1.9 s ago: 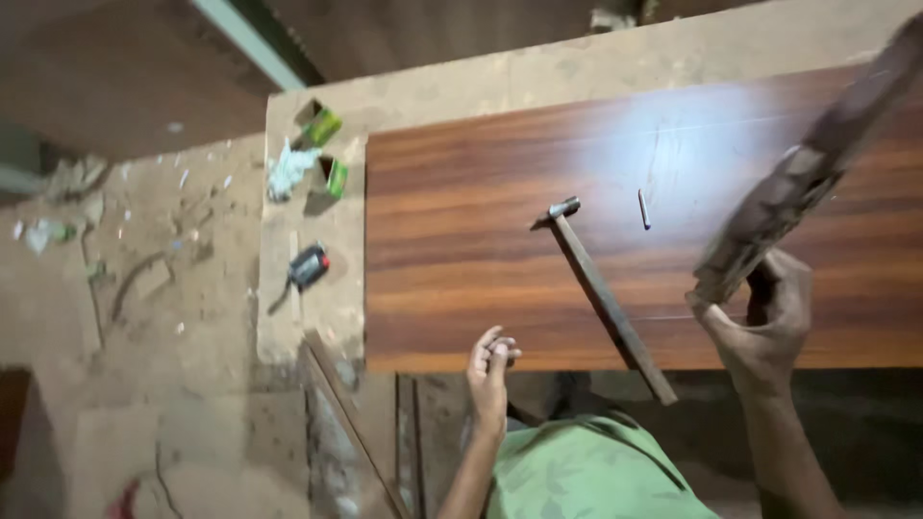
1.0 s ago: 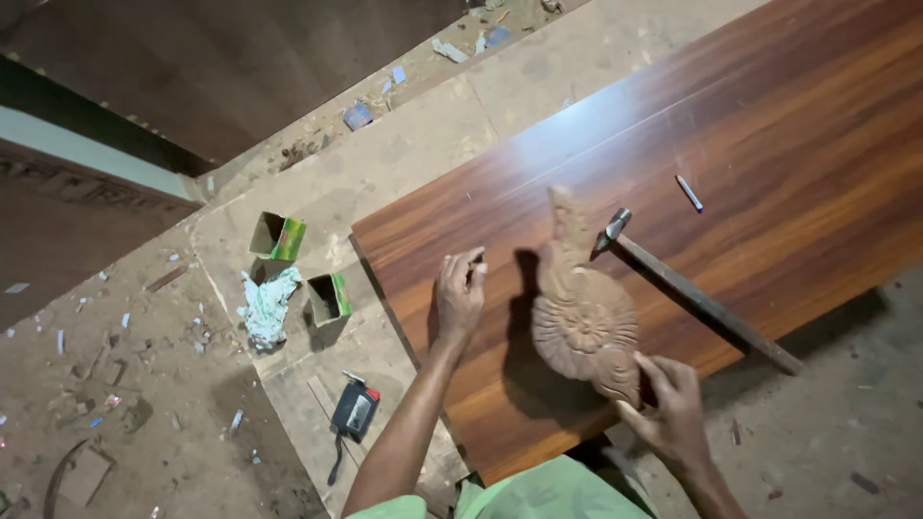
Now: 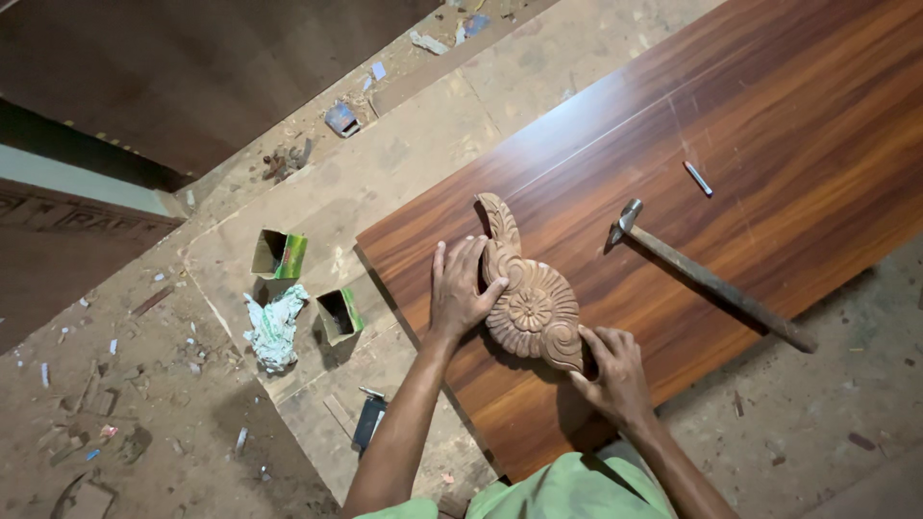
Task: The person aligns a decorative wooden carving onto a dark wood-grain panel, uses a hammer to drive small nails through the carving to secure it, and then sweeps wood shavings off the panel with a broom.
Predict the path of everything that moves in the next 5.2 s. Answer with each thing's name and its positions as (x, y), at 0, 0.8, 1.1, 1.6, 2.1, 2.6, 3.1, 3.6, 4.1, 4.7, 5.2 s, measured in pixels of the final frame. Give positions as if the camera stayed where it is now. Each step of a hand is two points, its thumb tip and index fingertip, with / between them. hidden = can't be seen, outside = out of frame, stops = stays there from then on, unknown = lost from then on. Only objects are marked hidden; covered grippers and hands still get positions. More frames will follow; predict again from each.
carved wooden ornament: (529, 306) (526, 303) (523, 289) (524, 288) (527, 289) (519, 290) (520, 289) (523, 291) (523, 295) stops
left hand: (507, 281)/(482, 238) (506, 277)/(483, 230) (553, 373)/(582, 298) (563, 367)/(593, 318) (542, 367)/(591, 319) (535, 367)/(585, 321) (538, 368)/(586, 324) (539, 369)/(588, 327) (535, 369)/(586, 334) (515, 261)/(487, 221) (513, 262)/(486, 223)
right hand: (574, 376)/(584, 328) (568, 373)/(579, 324) (566, 368)/(583, 322) (574, 359)/(596, 320) (650, 386)/(651, 368) (615, 395)/(618, 375) (618, 390)/(621, 375) (626, 390)/(627, 373) (614, 400)/(626, 372) (609, 389)/(622, 360) (608, 388)/(620, 359)

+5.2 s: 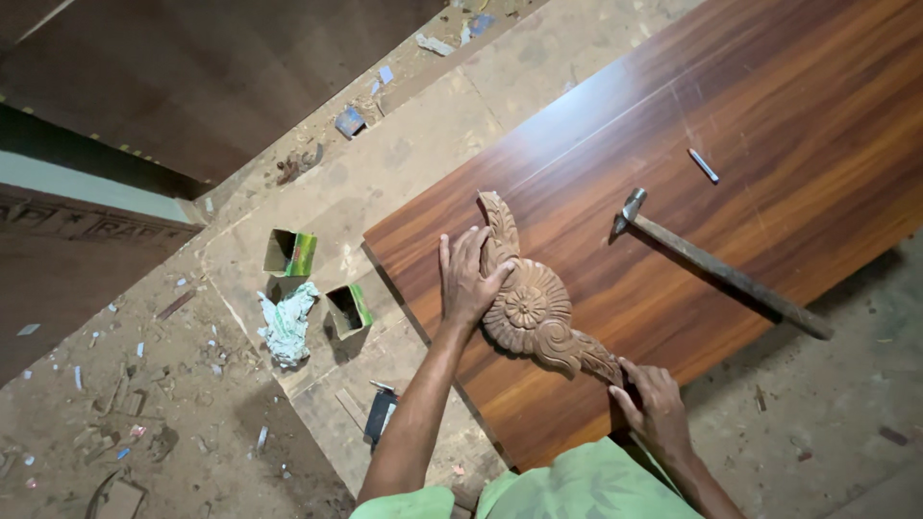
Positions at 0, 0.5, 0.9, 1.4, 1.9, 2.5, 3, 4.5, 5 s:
left hand: (513, 265)/(486, 227) (506, 271)/(483, 235) (507, 269)/(482, 230) (472, 275)/(441, 243) (476, 277)/(447, 247) (497, 271)/(470, 237) (496, 266)/(470, 234) (510, 442)/(519, 436) (379, 445)/(349, 436)
right hand: (613, 388)/(624, 359) (611, 399)/(622, 368) (608, 398)/(619, 365) (663, 391)/(663, 365) (608, 411)/(611, 357) (607, 394)/(614, 350) (607, 391)/(614, 350) (684, 190)/(685, 176) (614, 358)/(609, 343)

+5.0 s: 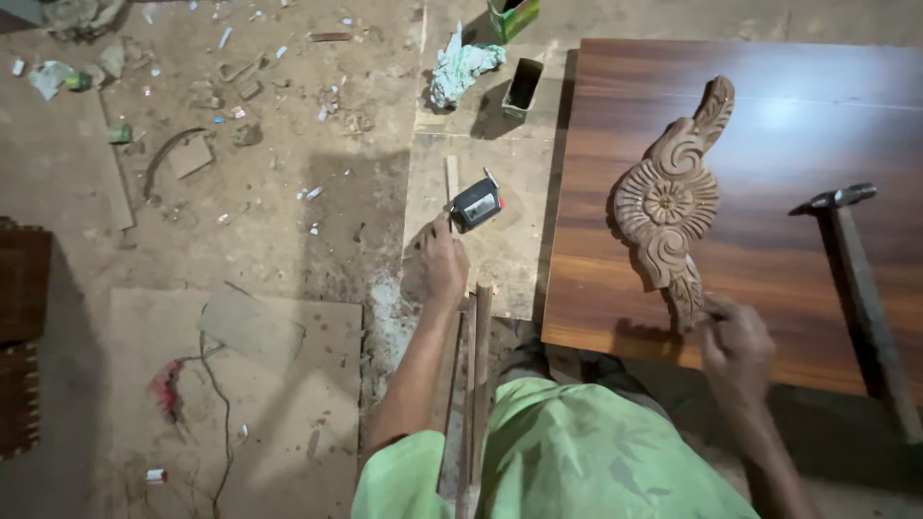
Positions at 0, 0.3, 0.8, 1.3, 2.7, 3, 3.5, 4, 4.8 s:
thin wooden strip: (453, 195) (452, 202) (566, 287) (607, 332) (597, 327) (604, 329) (605, 333) (601, 333) (579, 323)
left hand: (456, 238)/(442, 211) (459, 243)/(434, 218) (502, 306)/(508, 290) (542, 322)/(541, 293) (538, 323)/(515, 292) (539, 322)/(515, 291) (537, 326)/(514, 292) (539, 325)/(517, 293) (534, 310)/(513, 282)
right hand: (703, 316)/(711, 302) (652, 317)/(660, 301) (610, 359)/(615, 337) (606, 351)/(605, 324) (682, 360)/(699, 342) (647, 369)/(653, 342) (633, 369)/(638, 341) (669, 369)/(704, 342) (615, 348)/(612, 318)

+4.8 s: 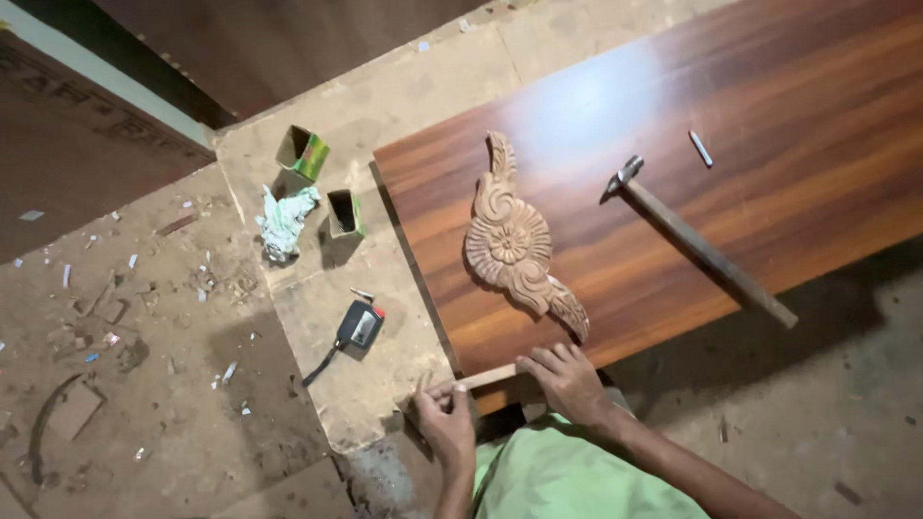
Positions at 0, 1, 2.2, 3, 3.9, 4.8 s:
thin wooden strip: (492, 376) (432, 177) (432, 172) (418, 158) (593, 395) (582, 394)
left hand: (458, 382)/(428, 366) (390, 193)/(371, 187) (391, 186)/(369, 178) (394, 185)/(376, 172) (522, 327)/(520, 301) (510, 324)/(514, 303)
right hand: (537, 377)/(520, 353) (505, 205)/(483, 172) (494, 169)/(507, 146) (452, 135)/(447, 123) (608, 417)/(600, 405) (589, 399)/(585, 387)

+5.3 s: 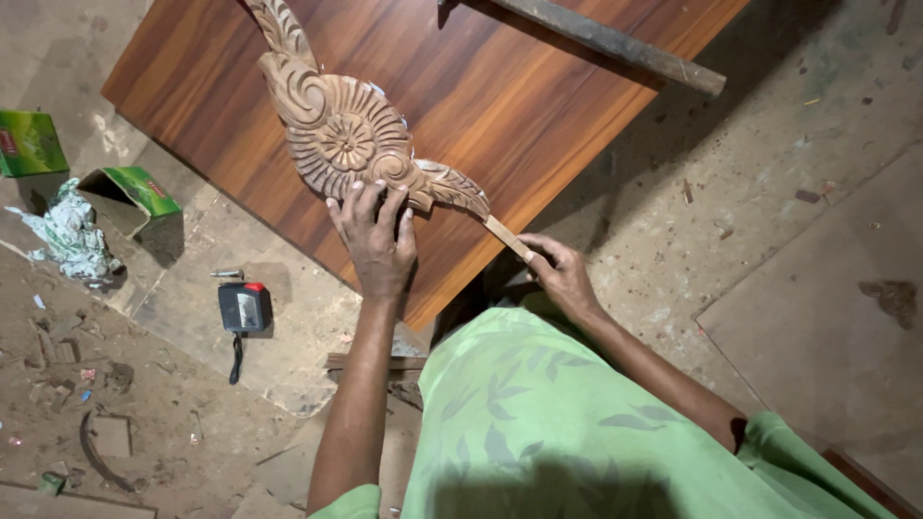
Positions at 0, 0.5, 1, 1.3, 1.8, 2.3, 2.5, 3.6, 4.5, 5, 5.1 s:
carved wooden ornament: (346, 137) (347, 139) (345, 138) (347, 139) (345, 136) (345, 136) (345, 136) (365, 159) (372, 161) (360, 151) (360, 147)
thin wooden strip: (519, 248) (519, 248) (520, 247) (520, 247) (521, 249) outside outside outside outside outside outside
left hand: (409, 214)/(401, 190) (408, 214)/(402, 191) (407, 214)/(400, 189) (408, 214)/(400, 190) (403, 217)/(367, 194) (312, 174)/(263, 173) (316, 182)/(269, 186) (341, 200)/(286, 217) (345, 197)/(294, 219) (339, 196)/(283, 211) (338, 193)/(281, 207)
right hand: (528, 254)/(521, 237) (526, 252)/(518, 238) (524, 252)/(517, 238) (526, 251)/(517, 239) (532, 257)/(525, 246) outside outside outside outside outside outside

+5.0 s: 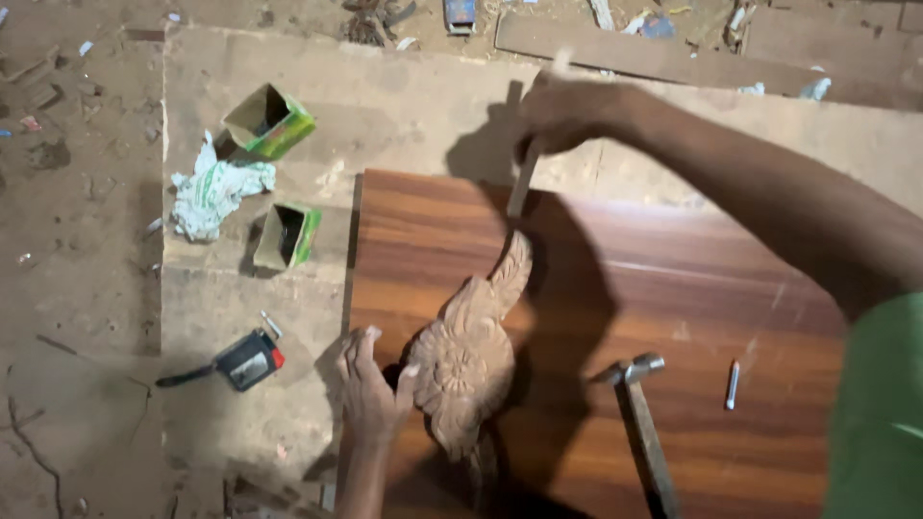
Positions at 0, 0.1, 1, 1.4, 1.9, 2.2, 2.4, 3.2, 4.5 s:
carved wooden ornament: (461, 363) (465, 359) (458, 349) (456, 341) (455, 341) (454, 341) (454, 340) (456, 338) (465, 353)
thin wooden strip: (534, 150) (539, 149) outside (456, 511) (457, 510) (456, 508) (458, 511) (457, 508) (601, 258)
left hand: (413, 363)/(369, 330) (414, 360)/(372, 325) (419, 341)/(397, 307) (417, 333)/(405, 306) (418, 334)/(405, 306) (419, 335)/(406, 307) (418, 334)/(405, 306) (419, 333)/(406, 306) (422, 352)/(397, 310)
right hand: (528, 158)/(519, 166) (556, 145)/(544, 139) outside outside/(462, 506) outside/(462, 503) outside/(461, 502) outside/(461, 502) outside/(463, 500) (642, 260)/(617, 255)

